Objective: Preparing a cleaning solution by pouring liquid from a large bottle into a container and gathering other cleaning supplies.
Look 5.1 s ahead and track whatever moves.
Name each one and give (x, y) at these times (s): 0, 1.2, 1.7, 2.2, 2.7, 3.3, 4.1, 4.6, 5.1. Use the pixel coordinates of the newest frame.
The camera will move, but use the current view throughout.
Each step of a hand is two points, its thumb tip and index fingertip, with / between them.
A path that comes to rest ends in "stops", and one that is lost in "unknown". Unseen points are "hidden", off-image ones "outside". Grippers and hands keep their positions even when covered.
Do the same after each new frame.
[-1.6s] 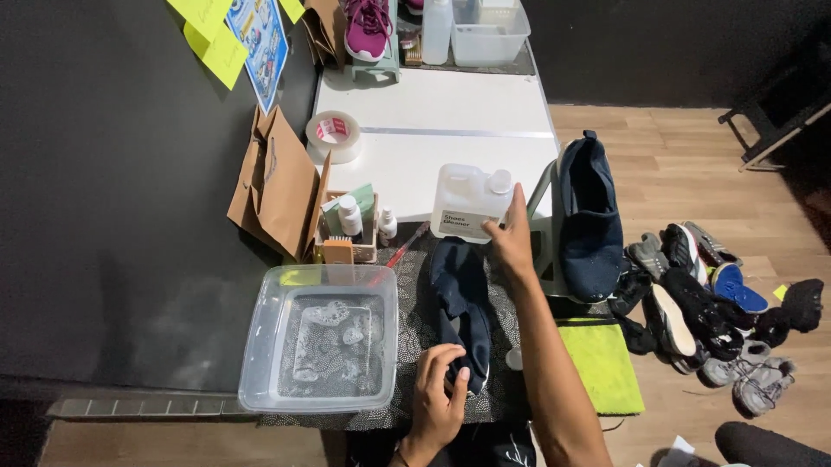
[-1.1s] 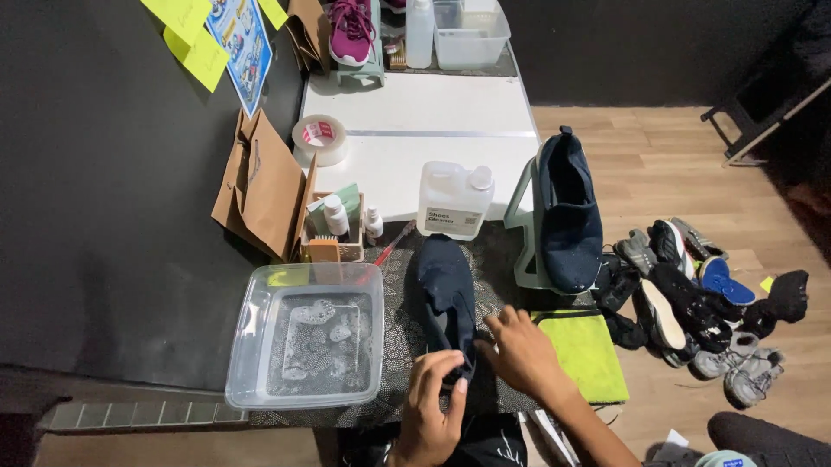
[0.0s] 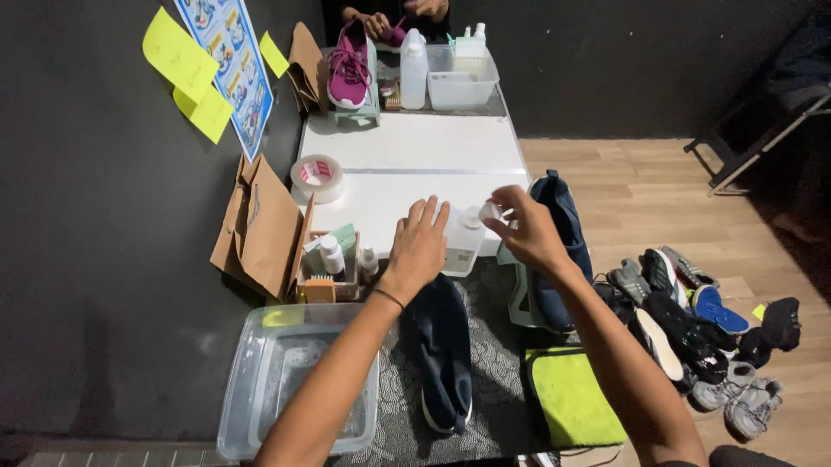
large translucent shoe cleaner jug: (461, 243) (454, 244) (454, 243) (456, 245) (453, 243) (452, 244) (440, 244) stops
white screw cap: (490, 211) (468, 221) (468, 218) (471, 220) (471, 218) (469, 217) (477, 215) (472, 220) (472, 220)
left hand: (442, 237)/(446, 207) (440, 215)/(447, 212) (440, 215)/(446, 211) (441, 214)/(445, 210) (440, 215)/(444, 210) (440, 216)/(444, 210) (502, 321)/(498, 291) (452, 370)/(453, 349) (440, 378)/(446, 362)
right hand: (487, 224)/(494, 198) (463, 213)/(477, 203) (468, 219)/(483, 214) (478, 224)/(480, 218) (471, 224)/(476, 215) (467, 224)/(479, 215) (479, 230)/(480, 200) (415, 275)/(412, 251) (344, 264)/(345, 238)

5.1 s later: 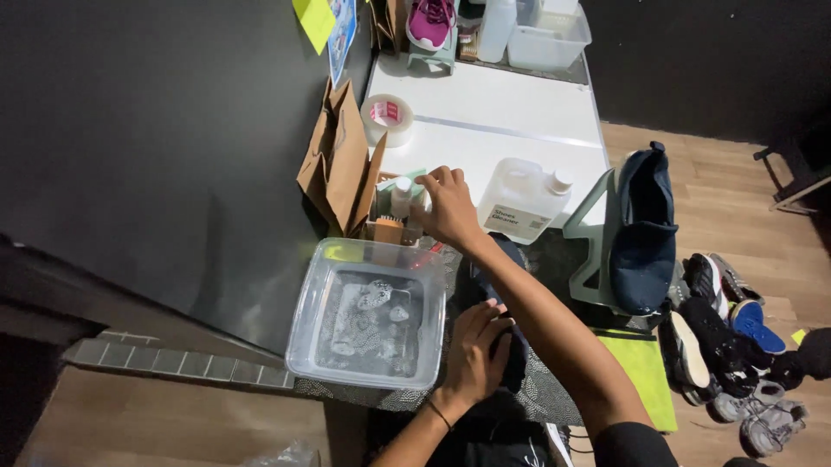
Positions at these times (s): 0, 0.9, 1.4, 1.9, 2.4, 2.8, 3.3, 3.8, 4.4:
white flip-top bottle with purple label: (401, 198) (428, 189) (525, 229) (557, 328) (524, 323) (513, 325) (508, 323) (523, 238) (450, 211)
left hand: (506, 335)/(513, 321) (507, 334)/(513, 323) (508, 342)/(518, 331) (542, 335)/(535, 286) (519, 313)/(541, 295) (497, 298)/(524, 311) (444, 299)/(506, 310) (495, 339)/(509, 310) (503, 341)/(507, 324)
right hand: (413, 208)/(417, 181) (424, 191)/(441, 175) (519, 236)/(525, 208) (544, 345)/(552, 308) (503, 349)/(525, 304) (495, 348)/(516, 313) (539, 335)/(510, 303) (548, 249)/(536, 221) (443, 191)/(440, 166)

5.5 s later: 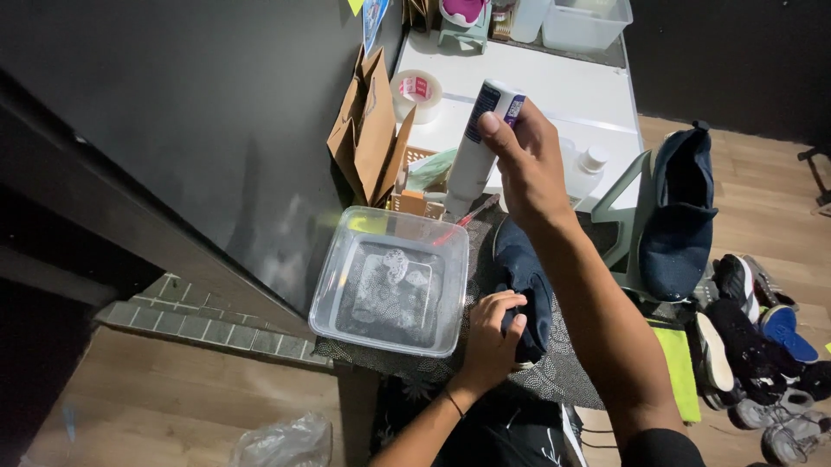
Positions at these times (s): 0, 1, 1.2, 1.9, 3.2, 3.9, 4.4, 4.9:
white flip-top bottle with purple label: (480, 149) (470, 158) (451, 177) (466, 190) (450, 197) stops
right hand: (485, 118)/(480, 121) (475, 131)/(467, 129) (445, 165)/(456, 158) (478, 133)/(470, 145) (442, 149)/(448, 164) (442, 160)/(446, 169) (440, 154)/(442, 168) (456, 129)/(447, 167)

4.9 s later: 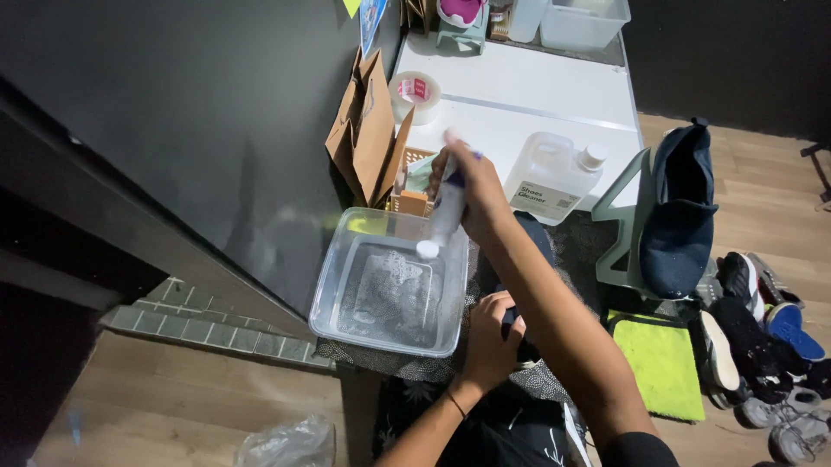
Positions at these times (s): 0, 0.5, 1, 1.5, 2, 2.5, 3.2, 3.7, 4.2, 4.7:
white flip-top bottle with purple label: (449, 204) (448, 214) (450, 209) (428, 219) (432, 233) (430, 251) (438, 230) (440, 212) (433, 223) (433, 217)
right hand: (454, 129)/(445, 167) (431, 160)/(439, 188) (433, 155)/(441, 180) (407, 184)/(430, 188) (438, 217)/(449, 212) (422, 225)/(443, 217) (435, 213)/(450, 205) (460, 173)/(438, 162) (425, 163)/(432, 189) (423, 160)/(429, 189)

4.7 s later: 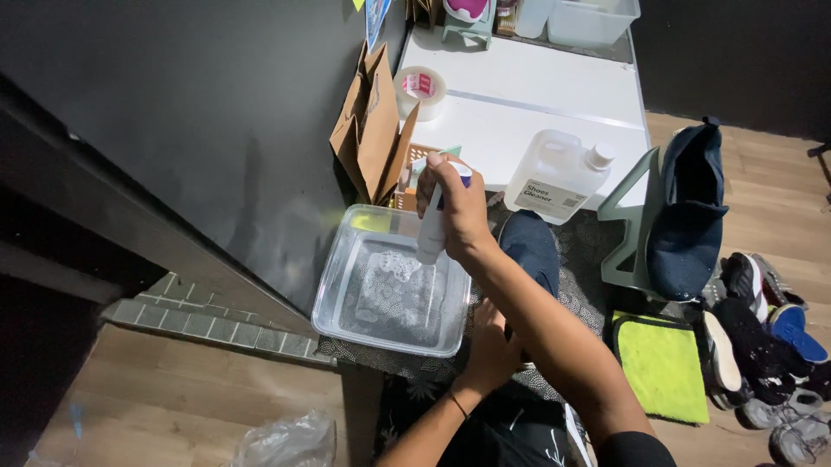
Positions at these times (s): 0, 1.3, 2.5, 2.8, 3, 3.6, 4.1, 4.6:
white flip-top bottle with purple label: (438, 215) (438, 209) (440, 210) (439, 209) (440, 208) (453, 203) (503, 188) (554, 338)
left hand: (526, 319)/(517, 293) (529, 319)/(522, 299) (529, 318)/(523, 303) (530, 318)/(521, 298) (528, 316)/(522, 298) (526, 320)/(522, 302) (527, 318)/(530, 304) (540, 353)/(532, 298)
right hand: (429, 157)/(434, 187) (435, 147)/(440, 176) (437, 147)/(440, 181) (433, 152)/(439, 181) (433, 148)/(436, 175) (478, 134)/(458, 167) (530, 205)/(510, 198) (572, 349)/(552, 326)

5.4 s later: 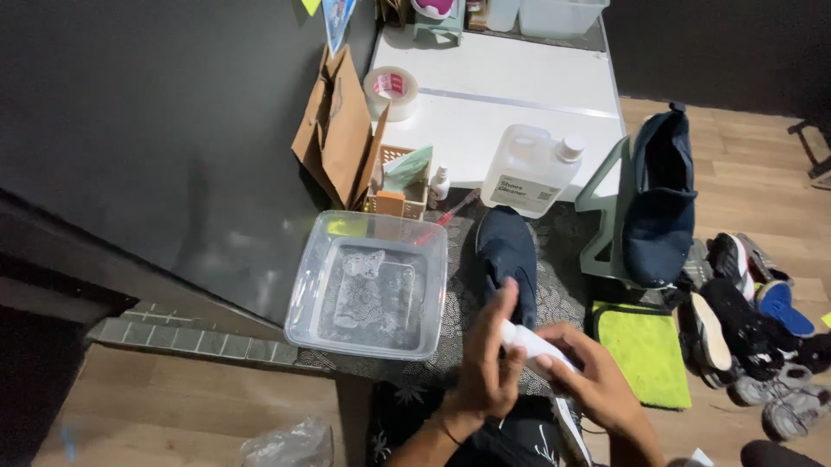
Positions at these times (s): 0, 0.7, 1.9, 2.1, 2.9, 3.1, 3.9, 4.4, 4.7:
white flip-top bottle with purple label: (536, 350) (471, 197) (444, 196) (443, 194) (457, 173) stops
red toothbrush: (448, 215) (448, 215) (448, 215) (448, 215) (448, 215) (448, 215) (461, 197) stops
left hand: (516, 351)/(507, 293) (509, 314)/(513, 294) stops
right hand: (540, 357)/(532, 344) (462, 207)/(475, 185) (437, 207)/(454, 197) (437, 204)/(444, 181) (459, 178)/(464, 160) (456, 168)/(467, 153) (440, 221)/(431, 211) (449, 215)/(440, 214) (447, 221)/(443, 226)

